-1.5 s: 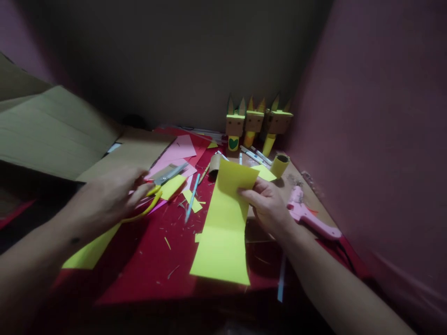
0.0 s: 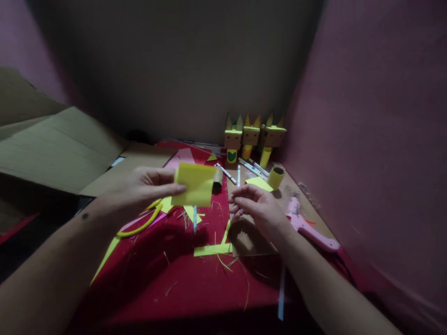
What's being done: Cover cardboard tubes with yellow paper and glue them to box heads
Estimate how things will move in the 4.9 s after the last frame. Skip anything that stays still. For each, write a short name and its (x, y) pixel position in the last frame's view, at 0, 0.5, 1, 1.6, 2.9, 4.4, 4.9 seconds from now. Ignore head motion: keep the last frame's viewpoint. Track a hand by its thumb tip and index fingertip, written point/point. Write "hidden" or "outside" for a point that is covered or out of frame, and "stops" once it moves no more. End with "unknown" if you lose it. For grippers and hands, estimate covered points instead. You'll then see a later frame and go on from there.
wide yellow paper strip: (195, 185) (181, 178) (174, 192) (201, 204) (202, 195) (214, 174) (208, 175)
bare cardboard tube: (218, 180) (212, 174) (214, 168) (202, 182) (200, 181) (204, 184) (204, 186)
left hand: (190, 189)/(194, 185) (178, 178)/(175, 182) (166, 180)/(171, 178) (201, 195)/(203, 190) (193, 194)/(198, 191) (195, 197)/(199, 204) (197, 194)/(201, 184)
right hand: (232, 199)/(236, 197) (211, 177)/(219, 170) (213, 169)/(218, 161) (211, 180)/(211, 178) (211, 194)/(213, 207) (217, 190)/(214, 185) (207, 198)/(206, 199)

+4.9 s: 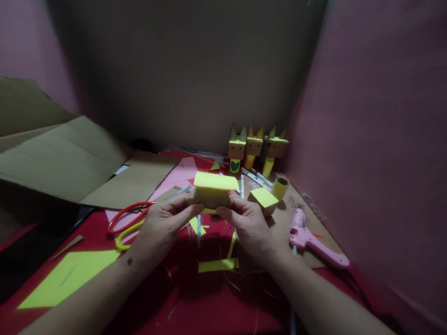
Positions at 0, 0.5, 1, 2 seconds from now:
wide yellow paper strip: (216, 185) (217, 193) (212, 218) (182, 197)
bare cardboard tube: (213, 197) (215, 204) (210, 214) (197, 241)
left hand: (205, 205)/(209, 195) (209, 208)/(198, 179) (210, 210)/(208, 201) (193, 168)/(195, 166)
right hand: (215, 209)/(214, 210) (216, 209)/(211, 203) (219, 207)/(214, 210) (214, 235)/(207, 236)

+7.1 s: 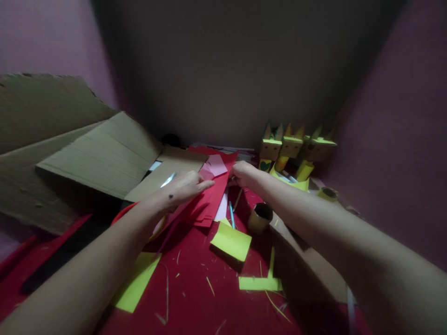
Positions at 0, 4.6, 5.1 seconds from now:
red paper sheet: (210, 194) (229, 169) (229, 169)
left hand: (216, 181)/(200, 196) (224, 194)/(220, 188) unknown

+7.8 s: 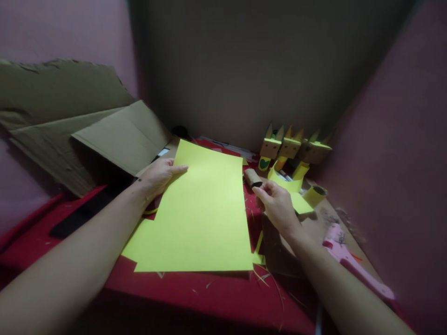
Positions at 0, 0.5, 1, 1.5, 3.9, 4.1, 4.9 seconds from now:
red and yellow scissors: (151, 210) (151, 210) (151, 210) (156, 189) (133, 215) stops
bare cardboard tube: (253, 179) hidden hidden hidden (223, 197) (208, 209) (198, 235)
large yellow paper sheet: (200, 209) (202, 169) (217, 160) (229, 162) hidden (203, 192) (206, 199)
left hand: (191, 167)/(191, 167) (171, 150)/(175, 149) (176, 152)/(183, 148) (159, 187)/(155, 182) unknown
right hand: (255, 186)/(260, 196) (265, 181)/(265, 204) (244, 195)/(248, 192) (256, 192)/(259, 183) (219, 198)/(226, 184) (203, 210)/(212, 191) (196, 244)/(199, 220)

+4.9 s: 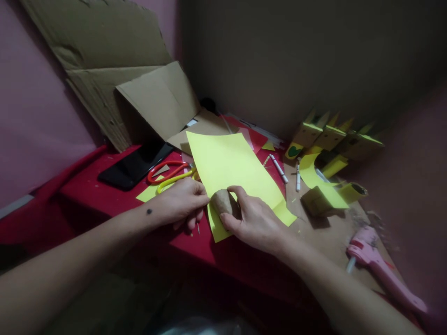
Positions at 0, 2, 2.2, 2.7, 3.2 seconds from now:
right hand: (225, 213)/(226, 192) (223, 224)/(227, 192) (222, 223)/(228, 192) (218, 221)/(229, 192) (222, 217)/(230, 191)

